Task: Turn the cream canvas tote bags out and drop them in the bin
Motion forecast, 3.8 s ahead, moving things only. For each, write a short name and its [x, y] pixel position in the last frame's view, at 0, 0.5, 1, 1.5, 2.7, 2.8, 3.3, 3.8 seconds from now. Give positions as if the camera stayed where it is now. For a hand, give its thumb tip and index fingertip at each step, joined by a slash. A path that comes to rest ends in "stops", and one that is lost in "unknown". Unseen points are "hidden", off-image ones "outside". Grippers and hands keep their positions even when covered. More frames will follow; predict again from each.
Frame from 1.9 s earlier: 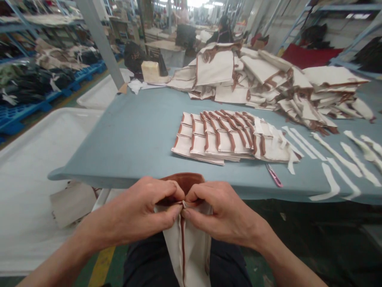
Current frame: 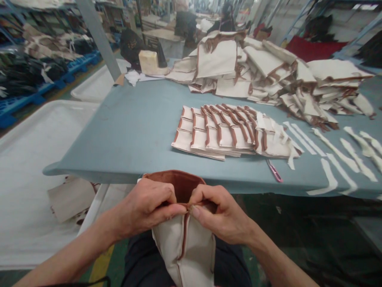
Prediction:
cream canvas tote bag with brown trim: [183, 227] [192, 230] [192, 226] [197, 235] [194, 222] [193, 221] [190, 225] [185, 229]
left hand: [185, 206]/[166, 214] [209, 215]/[174, 223] [187, 209]/[173, 224] [199, 229]/[164, 235] [189, 203]/[191, 210] [191, 202]/[190, 210] [184, 206]/[182, 216] unknown
right hand: [191, 211]/[197, 218] [195, 214]/[200, 224] [199, 209]/[207, 218] [200, 195]/[204, 208] [193, 205]/[203, 201] [192, 208]/[200, 196] [183, 215]/[197, 212] [184, 213]/[194, 216]

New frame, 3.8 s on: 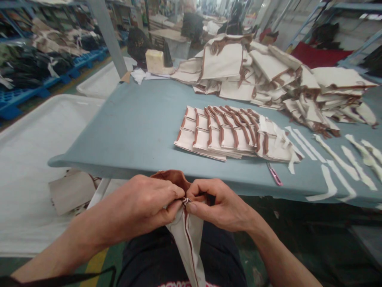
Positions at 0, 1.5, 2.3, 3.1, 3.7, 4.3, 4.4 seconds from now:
cream canvas tote bag with brown trim: [186, 223] [189, 218] [188, 224] [186, 230] [185, 230] [176, 226] [176, 225]
right hand: [185, 208]/[195, 211] [191, 199]/[193, 206] [191, 209]/[195, 216] [179, 213]/[190, 211] [182, 212]/[183, 212] [174, 207]/[164, 191] [174, 205]/[173, 197]

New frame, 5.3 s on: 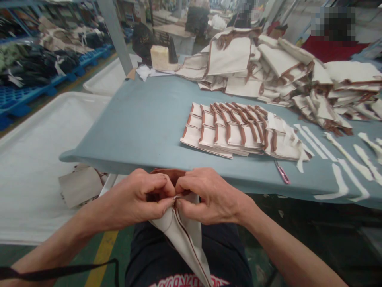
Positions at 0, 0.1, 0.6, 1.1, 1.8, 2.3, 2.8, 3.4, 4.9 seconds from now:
cream canvas tote bag with brown trim: [181, 223] [181, 223] [190, 223] [193, 221] [193, 218] [192, 219] [203, 220] [198, 221] [188, 220]
left hand: [168, 198]/[163, 208] [169, 197]/[163, 207] [171, 187]/[170, 202] [183, 194]/[189, 198] [194, 205]/[186, 194] [196, 209]/[184, 202] [201, 192]/[187, 206] [215, 203]/[180, 215] [171, 197]/[165, 208]
right hand: [183, 200]/[183, 205] [184, 199]/[186, 204] [187, 192]/[191, 197] [193, 189]/[204, 200] [203, 199]/[206, 216] [202, 206]/[220, 223] [210, 194]/[224, 213] [194, 207]/[216, 209] [203, 156]/[202, 176]

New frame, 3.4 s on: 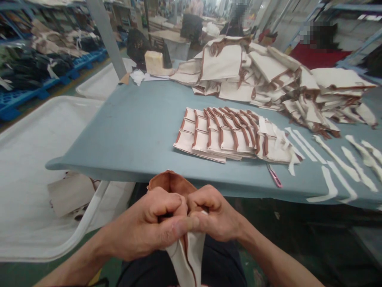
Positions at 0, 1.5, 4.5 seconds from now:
cream canvas tote bag with brown trim: [184, 235] [178, 231] [191, 182]
white cloth scrap: [267, 127] [267, 127] [235, 133]
left hand: [200, 217]/[167, 229] [160, 208]/[154, 219] [201, 170]/[196, 179]
right hand: [179, 222]/[205, 220] [194, 164]/[195, 183] [237, 120]/[234, 130]

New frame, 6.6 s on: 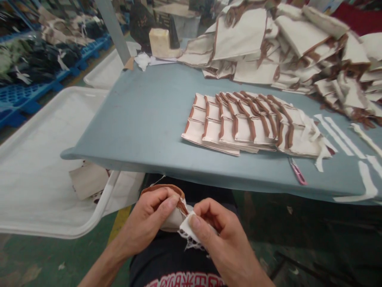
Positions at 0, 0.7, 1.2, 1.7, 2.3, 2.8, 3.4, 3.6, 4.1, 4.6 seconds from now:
cream canvas tote bag with brown trim: [171, 215] [172, 207] [173, 202] [175, 208] [174, 208] [173, 209] [173, 208] [175, 206] [177, 204] [178, 203]
white cloth scrap: [190, 229] [184, 201] [186, 201] [190, 206] [191, 210] [196, 219] [187, 194] [188, 192] [194, 193] [197, 204]
left hand: [178, 195]/[178, 215] [183, 188]/[190, 201] [184, 189]/[188, 203] [183, 187]/[184, 203] [190, 196]/[188, 210] [186, 198]/[183, 213] [183, 188]/[184, 198] [185, 188]/[188, 197] [187, 195]/[192, 199] [184, 187]/[193, 194]
right hand: [186, 217]/[189, 231] [192, 192]/[191, 201] [190, 192]/[190, 197] [187, 193]/[192, 199] [187, 194]/[195, 203] [190, 199]/[193, 206] [188, 201]/[188, 200] [185, 194]/[187, 190] [195, 188]/[192, 194] [195, 196]/[194, 208]

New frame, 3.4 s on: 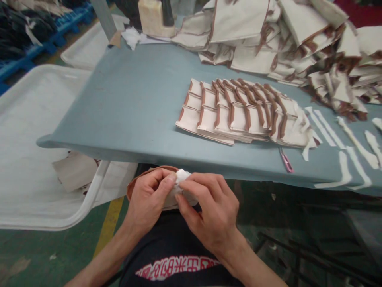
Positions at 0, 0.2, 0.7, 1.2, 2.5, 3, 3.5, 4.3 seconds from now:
cream canvas tote bag with brown trim: [167, 195] [169, 194] [171, 191] [172, 191] [167, 189] [167, 188] [166, 186] [165, 185]
white cloth scrap: [182, 182] [183, 179] [189, 180] [192, 190] [185, 181] stops
left hand: [178, 176]/[179, 186] [180, 176]/[183, 184] [182, 182]/[187, 187] [179, 174]/[187, 182] [175, 172]/[184, 177] [179, 174]/[183, 175] [179, 176]/[181, 176] [176, 184]/[182, 182]
right hand: [183, 188]/[183, 187] [180, 181]/[181, 178] [190, 175]/[187, 182] [190, 183]/[189, 195] [183, 172]/[185, 185] [184, 170]/[182, 180] [184, 174]/[182, 181] [186, 180]/[184, 186]

